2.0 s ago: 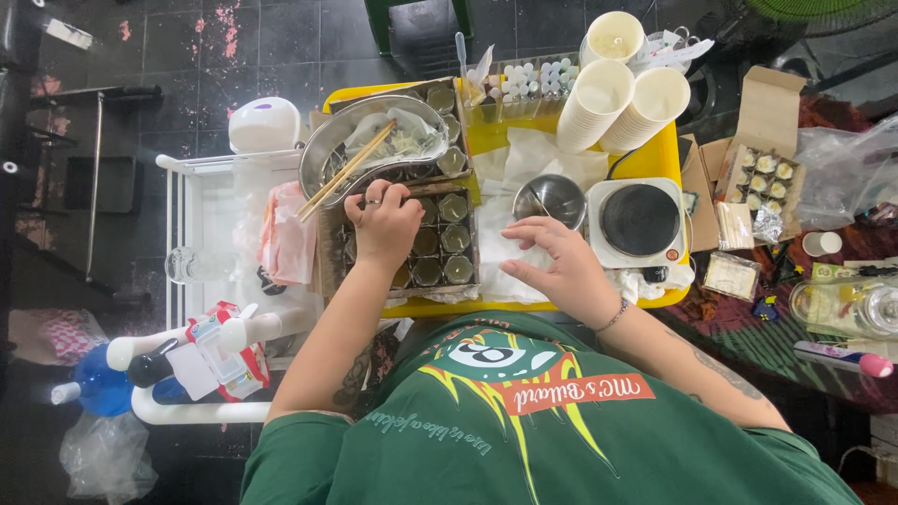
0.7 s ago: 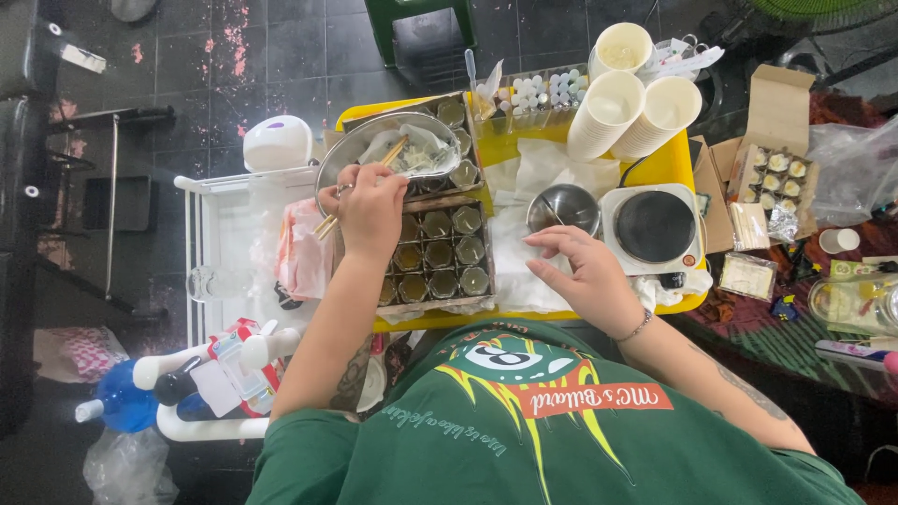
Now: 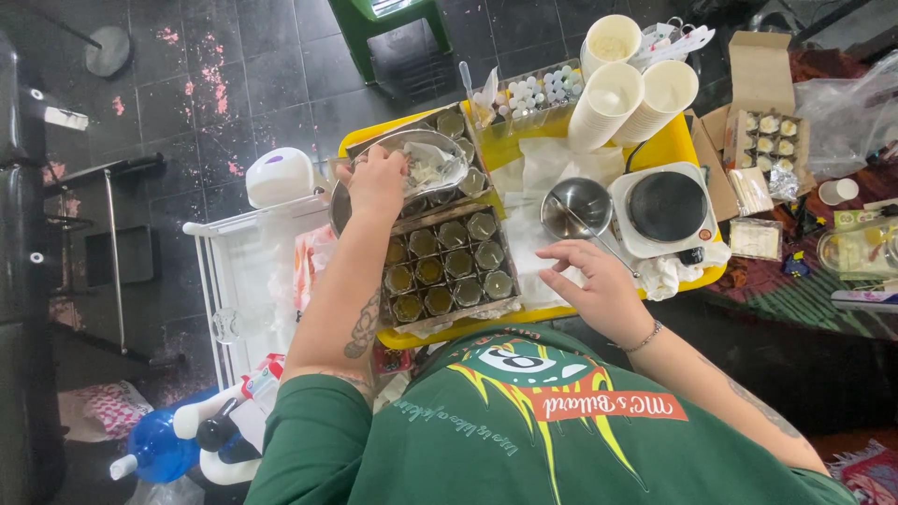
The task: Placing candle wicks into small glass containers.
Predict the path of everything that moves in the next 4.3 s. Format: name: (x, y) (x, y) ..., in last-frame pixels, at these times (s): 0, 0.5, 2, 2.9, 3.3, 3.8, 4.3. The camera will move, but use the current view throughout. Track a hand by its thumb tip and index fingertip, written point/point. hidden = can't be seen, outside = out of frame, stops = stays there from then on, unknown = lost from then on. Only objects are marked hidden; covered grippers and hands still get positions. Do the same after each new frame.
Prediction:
white candle wick: hidden hidden hidden hidden (404, 165) (444, 233) (483, 254)
pair of wooden chopsticks: (353, 214) (357, 196) stops
left hand: (394, 178)/(402, 176) (395, 169)/(403, 164) (424, 162)/(420, 161) (412, 155)/(408, 154) (420, 159)/(418, 159) (437, 227)/(436, 225) (447, 254)/(443, 252)
right hand: (543, 278)/(541, 255) (537, 279)/(532, 257) (533, 270)/(529, 249) (531, 268)/(525, 248) (483, 225)/(479, 204) (451, 246)/(451, 245) (490, 266)/(489, 264)

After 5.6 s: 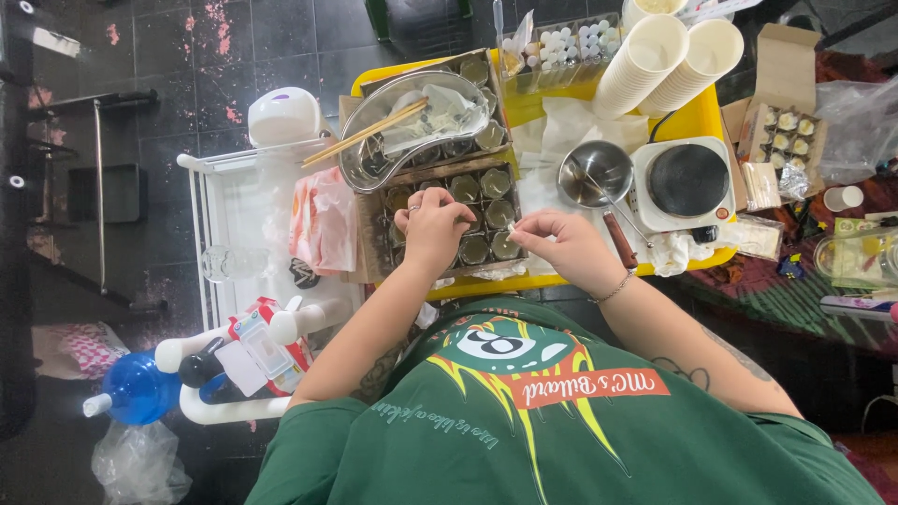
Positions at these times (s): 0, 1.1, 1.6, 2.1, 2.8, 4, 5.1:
white candle wick: (512, 229) (471, 233) (527, 213) (579, 185) (584, 173) (589, 175) (583, 164)
left hand: (466, 229)/(468, 224) (468, 241)/(472, 223) (521, 220)/(523, 207) (569, 187)/(568, 176) (573, 185)/(568, 173) (578, 186)/(576, 173) (573, 174)/(569, 161)
right hand: (517, 239)/(516, 239) (485, 240)/(477, 246) (543, 216)/(536, 220) (588, 190)/(588, 193) (594, 182)/(591, 182) (581, 185)/(580, 178) (579, 196)/(583, 182)

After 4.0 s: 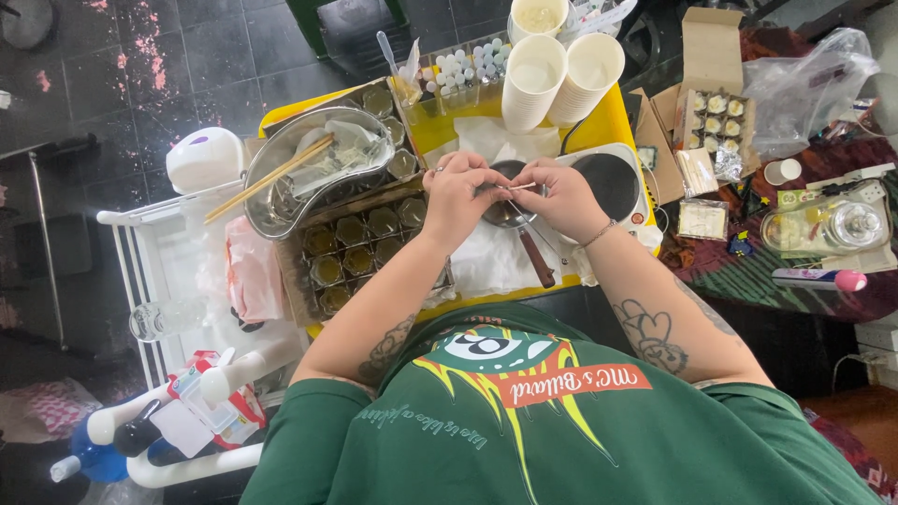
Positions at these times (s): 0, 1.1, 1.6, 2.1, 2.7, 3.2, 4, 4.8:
white candle wick: (518, 187) (511, 177) (510, 176) (510, 177) (511, 173) (509, 175) (416, 215) (409, 209)
left hand: (508, 199)/(504, 187) (500, 189)/(494, 176) (501, 190)/(495, 177) (500, 190)/(495, 177) (497, 188)/(493, 175) (497, 190)/(493, 178) (406, 228)/(409, 224) (398, 221)/(401, 215)
right hand: (513, 197)/(512, 190) (515, 207)/(517, 192) (510, 196)/(510, 195) (514, 203)/(512, 191) (511, 256)/(511, 222) (524, 248)/(513, 220) (504, 186)/(509, 185) (500, 250)/(498, 205)

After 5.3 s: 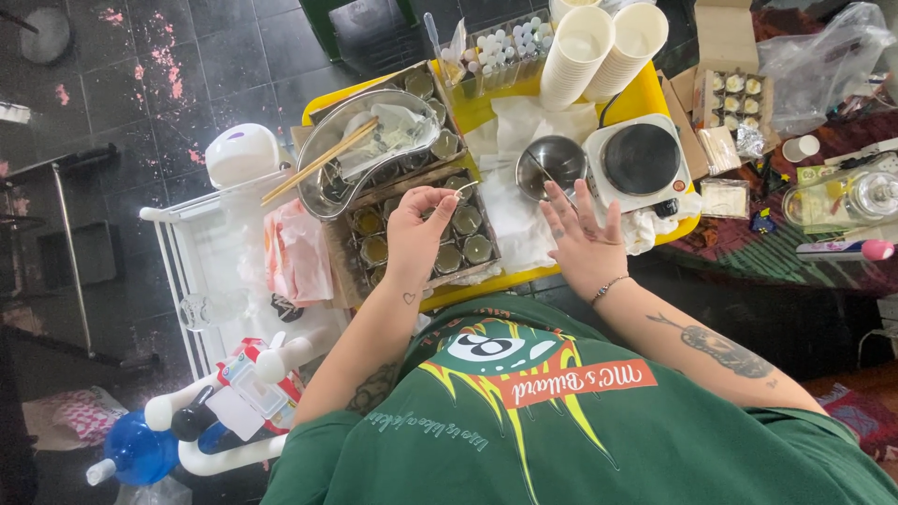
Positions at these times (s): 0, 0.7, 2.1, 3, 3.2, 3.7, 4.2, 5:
white candle wick: (466, 187) (479, 220) (456, 230) (460, 226) (465, 223) (454, 222) stops
left hand: (454, 201)/(454, 197) (468, 228)/(471, 223) (413, 251)/(416, 227) (406, 258)/(404, 234) stops
right hand: (554, 250)/(548, 202) (491, 239)/(491, 207) (469, 231)/(473, 223) (471, 227)/(476, 220) (476, 223)/(481, 217) (461, 223)/(466, 216) stops

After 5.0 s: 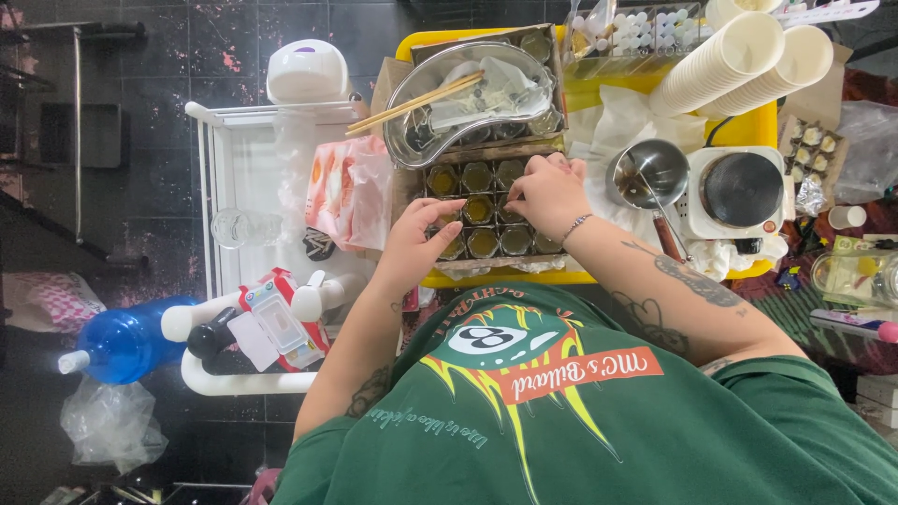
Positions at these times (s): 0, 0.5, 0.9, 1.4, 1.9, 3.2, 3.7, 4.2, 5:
white candle wick: hidden hidden hidden hidden hidden hidden hidden (489, 148) (530, 231)
left hand: (459, 228)/(463, 203) (459, 229)/(462, 204) (458, 227)/(462, 201) (455, 226)/(459, 200) (451, 220)/(453, 195) (449, 225)/(452, 200) (449, 225)/(452, 200) (468, 190)/(473, 169) (533, 240)/(533, 226)
right hand: (511, 212)/(514, 206) (514, 210)/(516, 204) (519, 190)/(524, 187) (521, 92)/(525, 86) (502, 96)/(497, 88) (498, 116)/(495, 110) (504, 96)/(499, 90) (505, 148)/(505, 135) (546, 241)/(534, 245)

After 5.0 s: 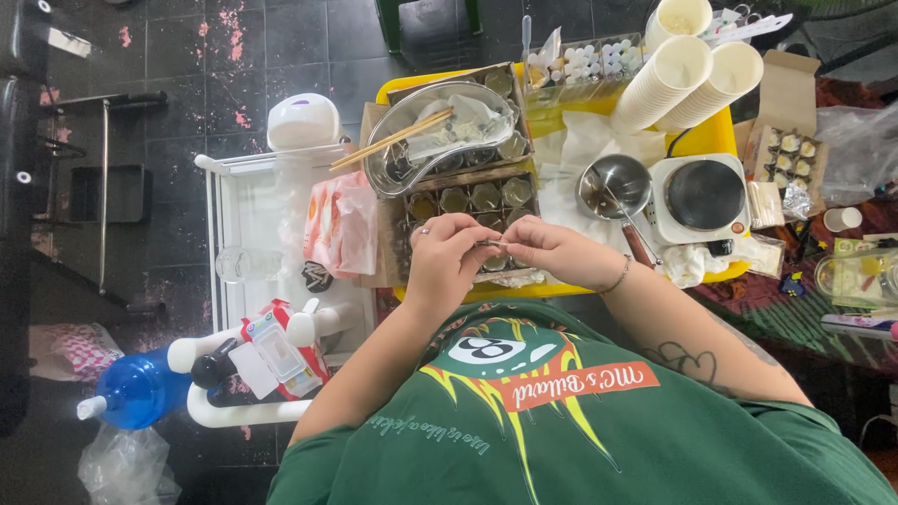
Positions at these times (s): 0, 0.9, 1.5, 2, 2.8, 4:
left hand: (494, 250)/(492, 237) (500, 265)/(495, 248) (454, 250)/(443, 232) (449, 250)/(439, 234) stops
right hand: (511, 251)/(503, 256) (520, 257)/(527, 246) (506, 261)/(511, 261) (504, 260)/(513, 260) (504, 261)/(513, 266) (508, 258)/(509, 252)

